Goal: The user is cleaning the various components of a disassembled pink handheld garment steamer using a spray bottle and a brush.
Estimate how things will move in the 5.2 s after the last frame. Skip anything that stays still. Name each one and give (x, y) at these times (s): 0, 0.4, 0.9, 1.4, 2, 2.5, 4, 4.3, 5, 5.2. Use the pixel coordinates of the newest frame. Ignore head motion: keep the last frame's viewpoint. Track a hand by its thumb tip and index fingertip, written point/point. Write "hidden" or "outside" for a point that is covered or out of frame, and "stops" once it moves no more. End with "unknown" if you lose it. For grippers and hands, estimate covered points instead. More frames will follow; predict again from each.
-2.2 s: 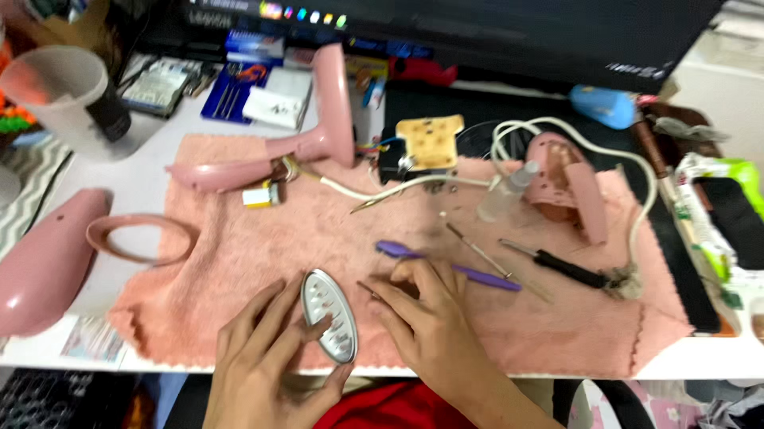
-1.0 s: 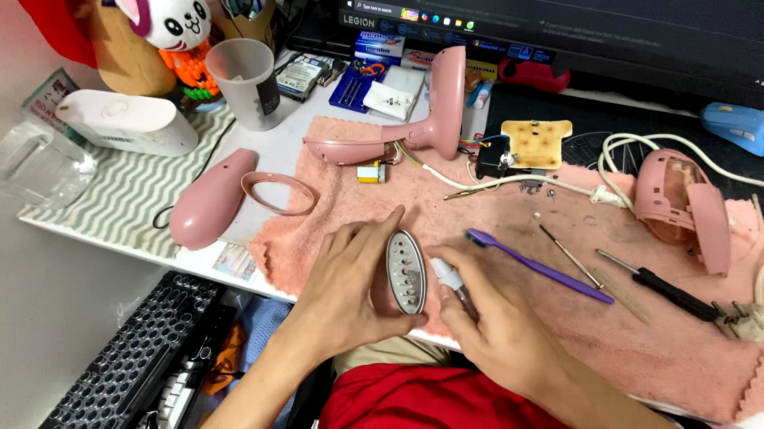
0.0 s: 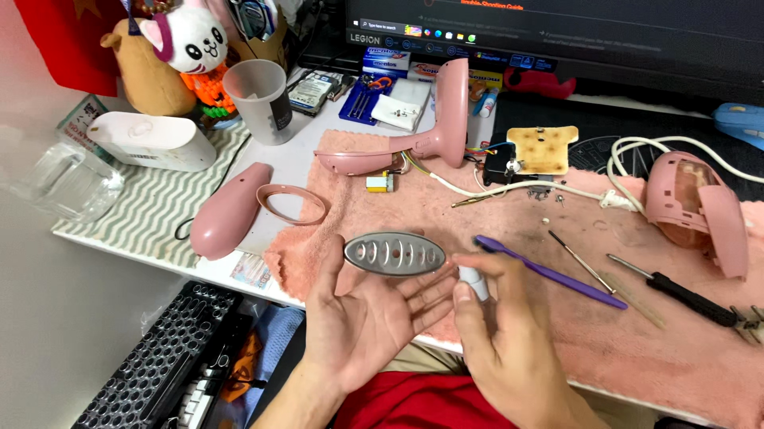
oval metal steam plate: (395, 254) (398, 262) (401, 264) (394, 265) (394, 234) (405, 229) (414, 249) (371, 221) (376, 247) (369, 257)
small clear spray bottle: (477, 290) (447, 301) (539, 262) (609, 231) stops
purple toothbrush: (550, 273) (550, 273) (550, 273) (550, 273) hidden hidden (535, 266) (492, 253) (436, 256) (426, 281)
left hand: (338, 240)/(435, 249) (357, 257)/(412, 233) (419, 308)/(384, 224) (403, 323)/(373, 219) (381, 302)/(352, 217) (387, 315)/(356, 212) (416, 302)/(426, 191) (308, 208)/(403, 192) (324, 264)/(402, 217) (315, 270)/(400, 219)
right hand: (466, 292)/(462, 259) (433, 306)/(433, 270) (588, 236)/(573, 193) (430, 301)/(412, 257) (393, 271)/(383, 204) (400, 264)/(400, 207) (547, 277)/(537, 268) (499, 265)/(495, 252) (438, 282)/(435, 284) (432, 295)/(424, 295)

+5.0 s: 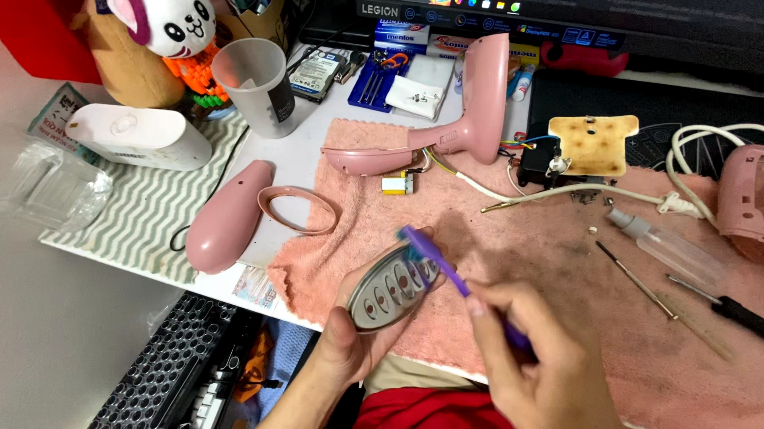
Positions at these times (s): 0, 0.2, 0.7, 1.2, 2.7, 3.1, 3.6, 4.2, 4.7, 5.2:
oval metal steam plate: (394, 286) (387, 302) (389, 290) (422, 310) (415, 304) (416, 301) (381, 251) (424, 367) (418, 364) (375, 293)
purple toothbrush: (466, 290) (453, 322) (432, 369) (488, 281) (472, 275) (465, 344) (576, 286) (590, 295) (616, 299) (616, 299)
left hand: (332, 322)/(422, 239) (320, 338)/(421, 242) (336, 333)/(417, 233) (435, 373)/(413, 231) (427, 374)/(398, 227) (427, 372)/(401, 228) (303, 235)/(417, 232) outside/(456, 286) outside/(382, 287) (334, 310)/(334, 289)
right hand: (468, 323)/(464, 325) (462, 341)/(453, 342) (473, 360)/(466, 368) (497, 303)/(494, 290) (508, 301)/(482, 301) (493, 332)/(480, 328) (586, 301)/(582, 281) (595, 355)/(592, 335) outside/(425, 300) (379, 366)/(386, 236)

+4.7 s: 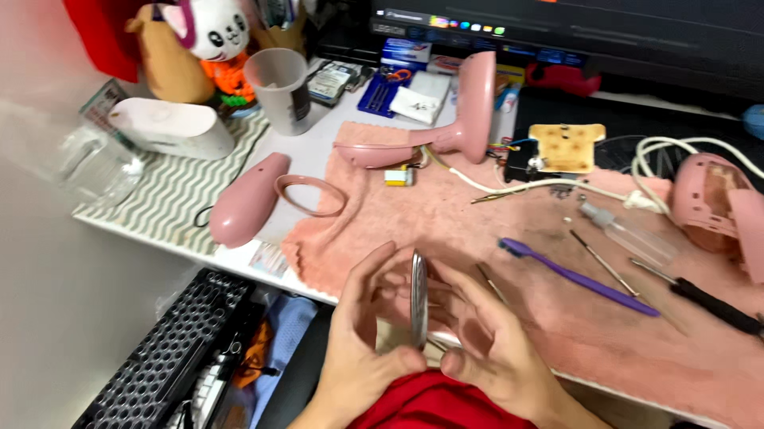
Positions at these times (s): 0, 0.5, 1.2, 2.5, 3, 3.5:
oval metal steam plate: (419, 299) (378, 259) (316, 265) (515, 242) (727, 185) (664, 206)
left hand: (417, 367)/(391, 247) (349, 268)/(349, 251) (299, 244)/(315, 227) unknown
right hand: (445, 361)/(426, 259) (385, 313)/(394, 214) (315, 330)/(307, 224) (486, 299)/(503, 200) (683, 242)/(710, 139) (654, 266)/(639, 181)

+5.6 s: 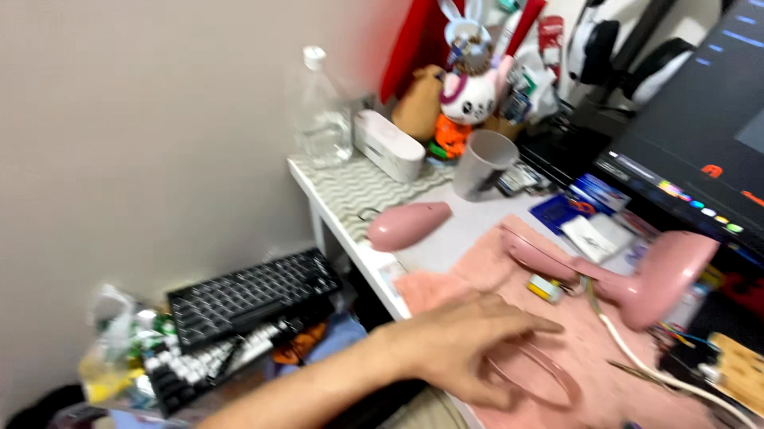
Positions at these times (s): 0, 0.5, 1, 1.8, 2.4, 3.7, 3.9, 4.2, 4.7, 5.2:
pink oval plastic ring: (531, 373) (509, 377) (587, 373) (548, 366) (562, 380) (550, 385) (557, 380) (557, 381) (554, 374) (546, 363)
left hand: (511, 404)/(561, 334) (503, 402)/(546, 333) (563, 399)/(588, 342) (532, 397)/(539, 328) (551, 398)/(520, 384) (555, 427)/(538, 345) (552, 428)/(538, 330) (549, 418)/(558, 344) (546, 402)/(556, 353) (539, 388)/(549, 337)

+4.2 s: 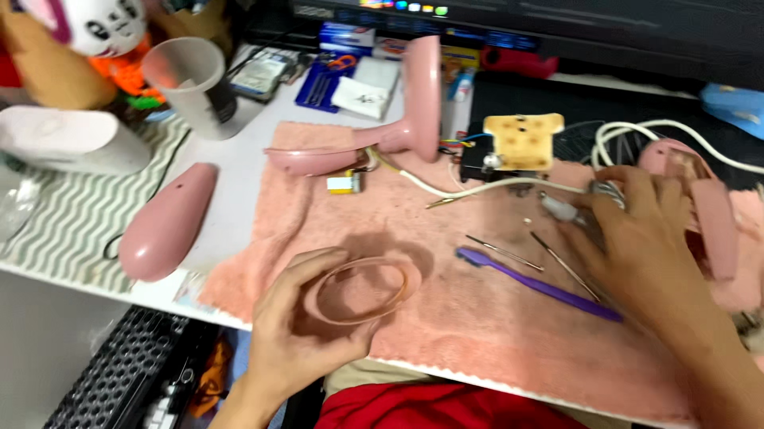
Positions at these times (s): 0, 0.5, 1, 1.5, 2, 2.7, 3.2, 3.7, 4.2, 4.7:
small clear spray bottle: (569, 214) (474, 257) (411, 284) (408, 295) (404, 278) (406, 273) (405, 287) (450, 261) (455, 254) (470, 249)
pink oval plastic ring: (359, 291) (353, 288) (345, 282) (344, 269) (358, 297) (343, 274) (326, 283) (330, 273) (339, 268) (343, 267)
left hand: (378, 319)/(342, 256) (365, 313)/(344, 267) (356, 303)/(330, 257) (338, 290)/(325, 226) (340, 288)/(363, 248) (348, 308)/(317, 245) (332, 311)/(297, 291) (337, 305)/(304, 229) (349, 299)/(314, 227) (355, 297)/(334, 233)
right hand: (559, 227)/(571, 205) (498, 286)/(486, 224) (408, 292)/(398, 258) (412, 312)/(388, 269) (404, 296)/(384, 259) (406, 287)/(390, 237) (400, 305)/(378, 254) (473, 209)/(424, 199) (504, 194)/(425, 191) (483, 198)/(425, 198)

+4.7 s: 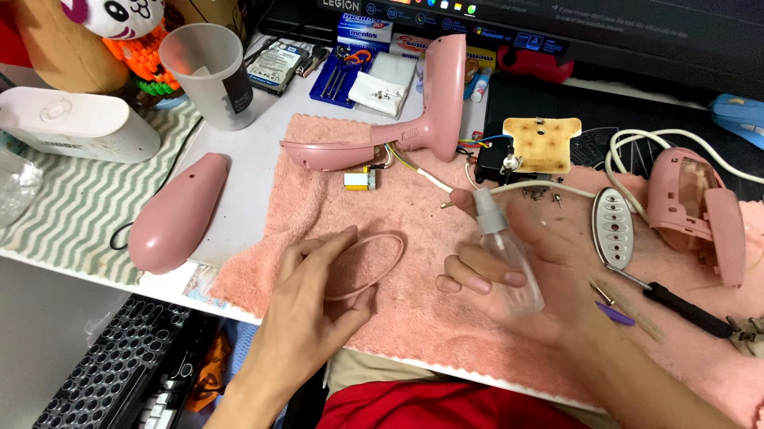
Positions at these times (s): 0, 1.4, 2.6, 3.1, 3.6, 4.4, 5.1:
small clear spray bottle: (509, 255) (458, 286) (457, 275) (466, 269) (449, 251) (432, 264) (417, 265)
left hand: (371, 297)/(353, 232) (420, 229)/(439, 215) (462, 257)/(479, 240) (468, 248)/(427, 236) (422, 217)/(455, 190) (451, 261)/(410, 217) (444, 256)/(417, 215)
right hand: (510, 202)/(451, 200) (460, 249)/(421, 280) (459, 309)/(425, 274) (428, 304)/(496, 270) (457, 307)/(447, 269) (428, 320)/(434, 271) (428, 325)/(445, 266)

